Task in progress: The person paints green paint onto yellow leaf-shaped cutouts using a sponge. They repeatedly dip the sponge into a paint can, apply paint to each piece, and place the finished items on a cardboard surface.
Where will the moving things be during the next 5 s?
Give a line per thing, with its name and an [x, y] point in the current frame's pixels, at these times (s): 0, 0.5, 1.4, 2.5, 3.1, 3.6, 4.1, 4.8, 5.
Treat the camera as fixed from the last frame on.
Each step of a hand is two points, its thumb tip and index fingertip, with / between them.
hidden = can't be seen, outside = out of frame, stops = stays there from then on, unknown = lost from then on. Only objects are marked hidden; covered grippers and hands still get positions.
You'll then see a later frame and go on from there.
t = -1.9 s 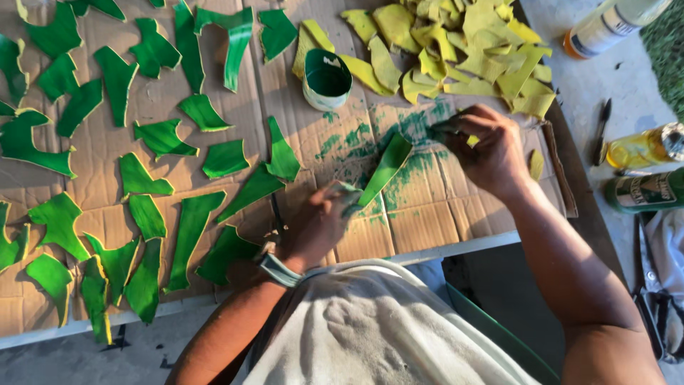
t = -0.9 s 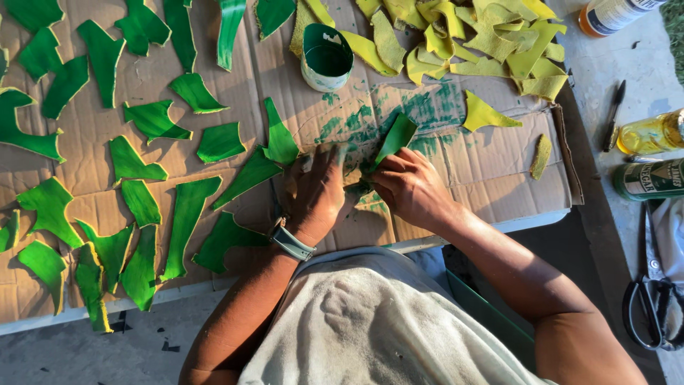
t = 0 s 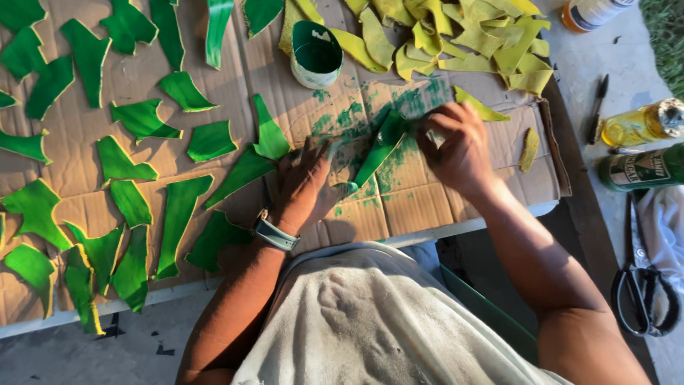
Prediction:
paint-soaked sponge: [417, 126] [375, 157] [418, 122] [413, 104] [457, 87] [461, 62] [384, 60] [339, 44] [329, 49]
long tapered green cutout: [381, 149] [391, 135] [388, 149] [390, 145] [397, 134] outside outside outside outside
small flared green cutout: [185, 92] [185, 92] [185, 92] [185, 92] [185, 92] [185, 92] [185, 92] [185, 92] [213, 102]
left hand: [324, 169]/[332, 139] [332, 173]/[343, 133] [335, 174]/[341, 132] [331, 183]/[333, 139] [355, 177]/[364, 160] [56, 172]/[31, 172] outside [184, 119]/[186, 103] [193, 130]/[206, 115]
right hand: [416, 139]/[412, 132] [381, 166]/[381, 161] [414, 132]/[411, 127] [421, 110]/[418, 106] [459, 98]/[462, 89] [466, 80]/[468, 73] [392, 65]/[391, 55] [342, 46]/[343, 32] [335, 59]/[330, 50]

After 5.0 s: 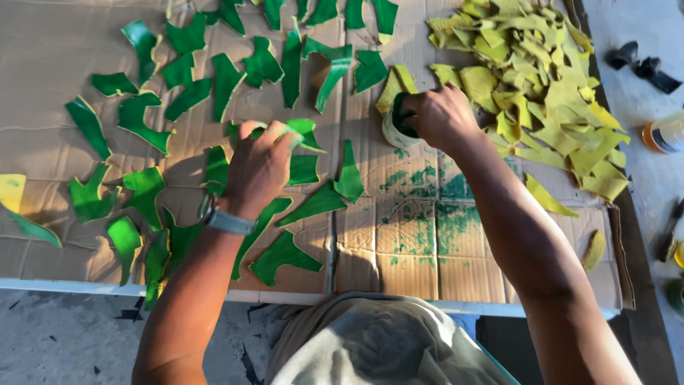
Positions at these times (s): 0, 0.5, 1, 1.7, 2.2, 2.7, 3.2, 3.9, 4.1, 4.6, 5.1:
paint-soaked sponge: [406, 112] [475, 158] [428, 199] [415, 231] [433, 212] [418, 232] [426, 195] [433, 186] [447, 207] [481, 171] [418, 228]
small flared green cutout: [302, 134] [417, 206] [418, 227] [425, 210] [422, 222] [427, 211] [419, 226] [422, 220] [422, 220] [427, 216] [427, 208]
left hand: [283, 152]/[297, 142] [398, 231]/[405, 216] [389, 243]/[401, 235] [384, 235]/[405, 214] [389, 239]/[408, 217] [388, 233]/[407, 213] [387, 239]/[400, 200] [389, 231]/[398, 192] [397, 234]/[398, 191] [388, 236]/[400, 206] [385, 224]/[394, 209]
right hand: [409, 121]/[406, 113] [476, 162]/[472, 155] [431, 217]/[430, 210] [424, 248]/[423, 242] [436, 223]/[433, 218] [429, 253]/[424, 242] [430, 203]/[428, 196] [432, 194]/[432, 187] [443, 216]/[442, 210] [480, 174]/[477, 166] [425, 243]/[423, 237]

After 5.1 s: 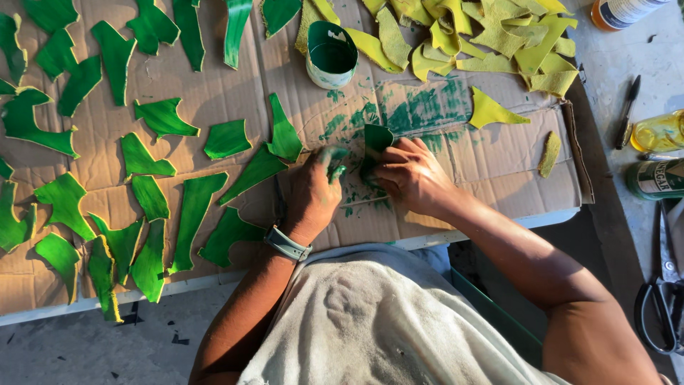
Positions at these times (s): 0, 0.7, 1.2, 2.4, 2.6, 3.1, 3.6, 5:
paint-soaked sponge: [369, 169] [451, 89] [436, 74] [398, 45] [410, 50] [408, 40] [321, 34] [360, 146]
small flared green cutout: [376, 144] [376, 146] [201, 120] outside stops
pointed bottle-shaped green cutout: [283, 135] [283, 135] [283, 135] [283, 135] [283, 135] [283, 135] [279, 141] [364, 134]
left hand: [335, 172]/[340, 154] [357, 184]/[365, 175] [205, 159]/[207, 140] [73, 135]/[56, 115] [226, 131]/[217, 111] [270, 133]/[295, 113] [265, 124]/[271, 121] [334, 174]/[328, 128]
right hand: [380, 183]/[375, 177] [450, 92]/[451, 83] [443, 83]/[446, 74] [401, 53]/[399, 41] [412, 58]/[414, 44] [405, 52]/[404, 36] [334, 33]/[328, 43] [372, 144]/[369, 139]

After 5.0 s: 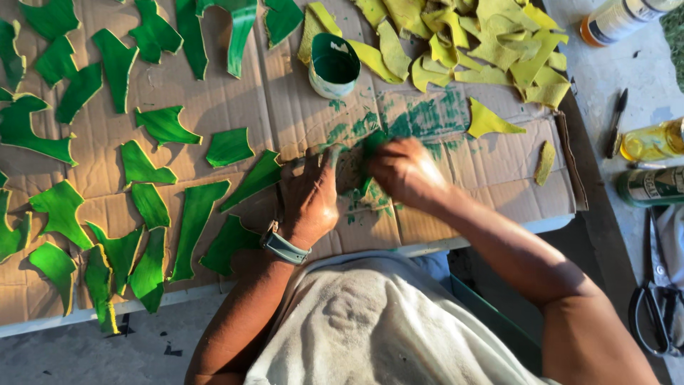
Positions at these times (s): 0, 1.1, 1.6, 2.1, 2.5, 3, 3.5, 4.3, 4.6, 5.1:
paint-soaked sponge: [367, 164] [379, 118] [383, 132] [414, 106] [423, 114] [418, 122] [336, 58] [375, 166] [370, 158] [344, 173]
pointed bottle-shaped green cutout: [371, 152] [370, 157] [368, 158] [370, 161] [363, 172] [262, 90] [272, 76] stops
squarish green cutout: [228, 148] [228, 148] [228, 148] [228, 148] [228, 148] [228, 148] [228, 148] [352, 167] [354, 173] [354, 183]
left hand: [341, 191]/[335, 146] [327, 193]/[329, 153] [325, 193]/[327, 156] [330, 191]/[334, 171] [331, 194]/[328, 189] [249, 118]/[236, 114] [216, 147]/[219, 133] [318, 183]/[324, 167] [316, 178]/[326, 169] [313, 183]/[322, 167]
right hand: [379, 161]/[376, 156] [377, 140]/[374, 133] [388, 139]/[387, 135] [412, 108]/[410, 100] [427, 123]/[427, 113] [420, 130]/[421, 119] [344, 71]/[349, 57] [381, 175]/[375, 168] [370, 170]/[369, 163] [358, 175]/[353, 169]

